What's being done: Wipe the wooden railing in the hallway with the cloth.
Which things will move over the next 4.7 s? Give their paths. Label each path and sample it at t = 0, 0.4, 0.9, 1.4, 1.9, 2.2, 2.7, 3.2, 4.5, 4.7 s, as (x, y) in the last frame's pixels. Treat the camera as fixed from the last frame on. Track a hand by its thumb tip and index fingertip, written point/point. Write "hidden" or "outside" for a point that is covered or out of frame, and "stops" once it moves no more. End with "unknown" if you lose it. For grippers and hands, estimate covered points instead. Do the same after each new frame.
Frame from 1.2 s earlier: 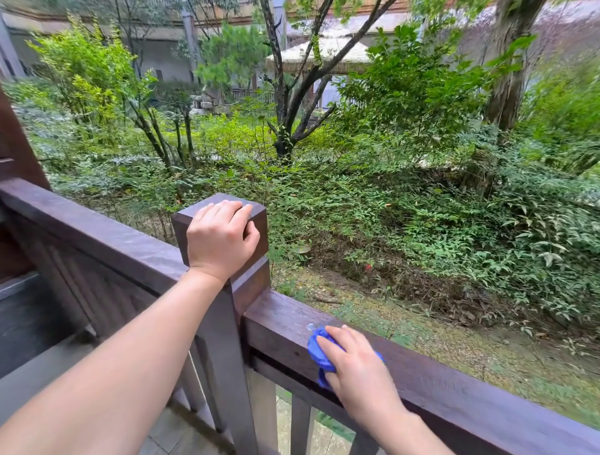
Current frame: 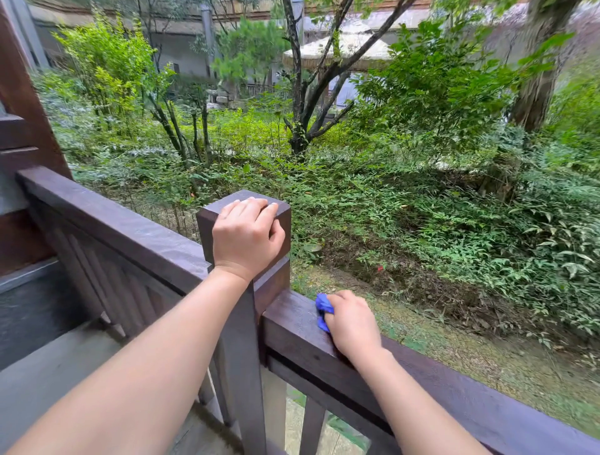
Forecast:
blue cloth: (324, 310) (309, 305) (330, 337) (417, 361) (509, 385) outside outside outside hidden hidden
left hand: (269, 218)/(273, 209) (269, 217)/(273, 209) (269, 218)/(272, 210) (284, 252)/(283, 227) (396, 328)/(390, 287) (477, 370)/(463, 314) outside outside unknown
right hand: (330, 311)/(330, 303) (317, 308)/(316, 299) (335, 345)/(328, 324) (423, 376)/(415, 356) (516, 401)/(501, 365) outside/(599, 395) outside outside unknown

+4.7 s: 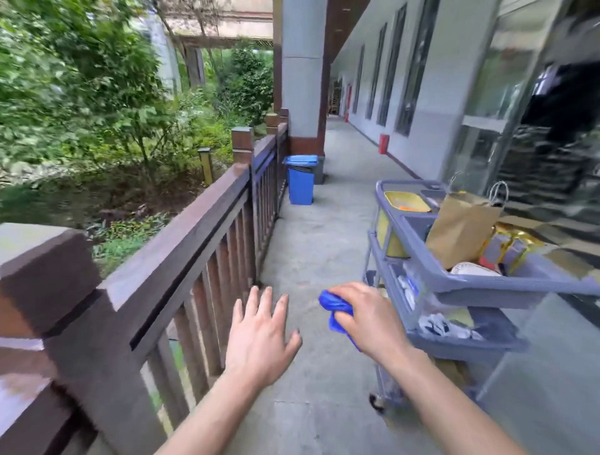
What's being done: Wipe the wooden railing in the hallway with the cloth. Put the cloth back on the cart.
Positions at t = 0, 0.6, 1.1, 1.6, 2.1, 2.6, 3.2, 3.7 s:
blue cloth: (335, 308) (343, 242) (363, 216) (370, 199) (398, 198) (414, 198) (411, 207) (410, 206)
left hand: (298, 329)/(284, 290) (313, 243)/(307, 229) (337, 216)/(332, 207) (349, 197)/(350, 192) (379, 197)/(384, 191) (398, 198)/(403, 199) (400, 206)/(409, 208) (400, 207)/(405, 211)
right hand: (341, 314)/(328, 293) (348, 245)/(341, 234) (367, 218)/(361, 210) (372, 200)/(370, 194) (397, 200)/(400, 195) (413, 200)/(418, 195) (405, 209)/(416, 206) (405, 204)/(415, 206)

